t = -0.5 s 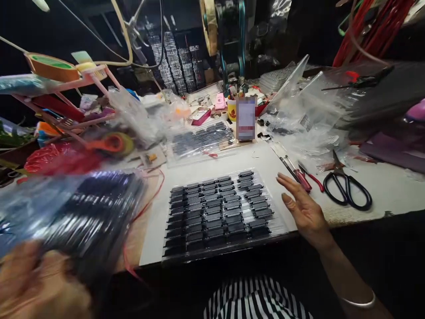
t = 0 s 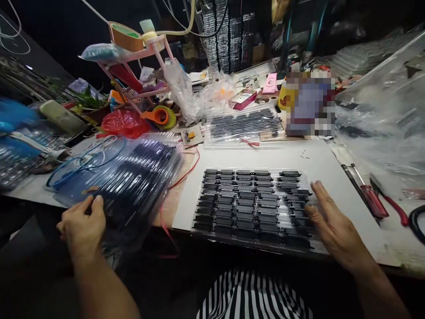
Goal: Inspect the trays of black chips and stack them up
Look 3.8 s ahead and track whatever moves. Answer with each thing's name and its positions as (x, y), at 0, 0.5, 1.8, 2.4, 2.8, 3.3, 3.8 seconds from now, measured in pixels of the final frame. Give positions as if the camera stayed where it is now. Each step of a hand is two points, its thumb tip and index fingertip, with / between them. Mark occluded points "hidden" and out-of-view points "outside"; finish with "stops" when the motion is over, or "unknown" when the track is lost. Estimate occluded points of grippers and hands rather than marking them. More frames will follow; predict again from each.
clear tray of black chips: (252, 206) (245, 204) (245, 208) (242, 206) (243, 207) (249, 205) (255, 216)
right hand: (302, 208)/(308, 183) (298, 182)/(303, 165) (298, 202)/(283, 192) (314, 236)/(301, 219) (320, 226)/(305, 207) (321, 217)/(307, 200) (336, 227)/(322, 208)

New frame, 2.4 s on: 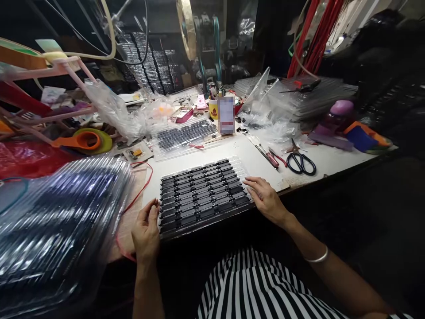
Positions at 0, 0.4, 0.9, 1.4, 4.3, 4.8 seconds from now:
clear tray of black chips: (203, 193) (203, 194) (208, 191) (214, 197) (210, 197) (210, 198)
left hand: (156, 207)/(155, 200) (156, 205)/(155, 200) (154, 203)/(152, 200) (163, 215)/(160, 211) (161, 197)/(161, 186) (151, 204)/(160, 195)
right hand: (249, 189)/(241, 183) (249, 181)/(240, 174) (252, 178)/(242, 172) (259, 180)/(251, 173) (250, 164)/(238, 170) (248, 165)/(239, 164)

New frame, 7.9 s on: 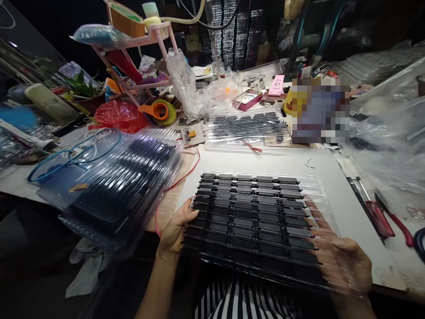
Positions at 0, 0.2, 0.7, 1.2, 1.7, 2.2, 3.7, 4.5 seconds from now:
clear tray of black chips: (258, 223) (254, 220) (248, 214) (248, 208) (248, 206) (251, 205) (247, 202) (249, 200)
left hand: (199, 211)/(202, 191) (199, 211)/(203, 191) (181, 206)/(190, 191) (187, 211)/(188, 192) (191, 209)/(190, 191) (196, 210)/(195, 189) (194, 208)/(193, 190) (193, 210)/(191, 190)
right hand: (332, 236)/(314, 206) (330, 236)/(313, 202) (320, 225)/(305, 199) (323, 211)/(302, 195) (334, 212)/(308, 196) (324, 220)/(308, 199) (321, 213)/(305, 198) (323, 214)/(304, 198)

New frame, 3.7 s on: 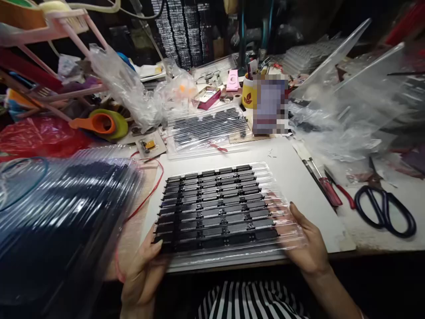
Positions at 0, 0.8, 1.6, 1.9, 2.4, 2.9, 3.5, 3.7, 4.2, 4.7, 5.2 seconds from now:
clear tray of black chips: (219, 211) (220, 209) (223, 212) (224, 212) (222, 208) (219, 207) (216, 206) (215, 207) (221, 203) (221, 205) (219, 202)
left hand: (160, 237)/(158, 213) (159, 239)/(155, 214) (162, 239)/(161, 212) (164, 239)/(164, 213) (163, 237)/(162, 212) (162, 233)/(159, 211) (156, 237)/(153, 214) (155, 245)/(150, 221) (163, 239)/(155, 217) (165, 242)/(160, 217) (161, 241)/(156, 218)
right hand: (287, 203)/(272, 192) (288, 204)/(271, 192) (291, 204)/(274, 193) (303, 208)/(276, 198) (290, 205)/(271, 197) (287, 202)/(269, 194) (286, 203)/(268, 195) (284, 204)/(266, 196) (289, 204)/(271, 196) (296, 213)/(279, 200) (291, 207)/(274, 197)

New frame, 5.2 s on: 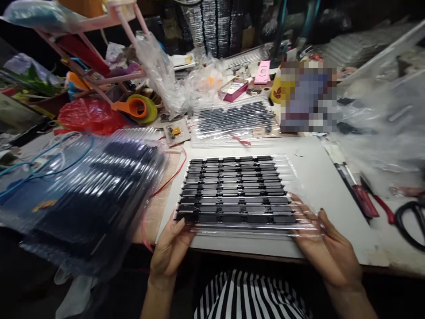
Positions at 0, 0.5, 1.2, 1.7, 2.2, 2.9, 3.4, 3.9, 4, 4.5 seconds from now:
left hand: (183, 217)/(179, 196) (182, 217)/(174, 195) (181, 215)/(177, 196) (173, 213)/(179, 198) (166, 214)/(176, 204) (173, 213)/(181, 207) (170, 213)/(184, 212) (169, 213)/(182, 217) stops
right hand: (315, 208)/(296, 196) (315, 205)/(300, 192) (326, 207)/(297, 191) (313, 208)/(294, 197) stops

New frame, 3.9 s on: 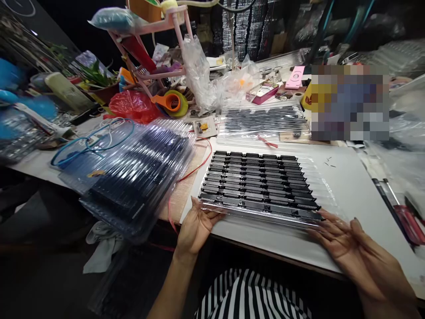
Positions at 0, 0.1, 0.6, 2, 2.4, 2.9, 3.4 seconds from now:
left hand: (196, 196)/(210, 202) (196, 196)/(210, 201) (196, 196)/(209, 200) (193, 196)/(210, 191) (190, 193)/(209, 194) (187, 191)/(210, 193) (189, 192)/(210, 181)
right hand: (346, 218)/(324, 209) (346, 218)/(324, 209) (345, 216)/(324, 209) (371, 220)/(331, 211) (371, 220)/(329, 211) (367, 219)/(330, 214) (373, 218)/(336, 214)

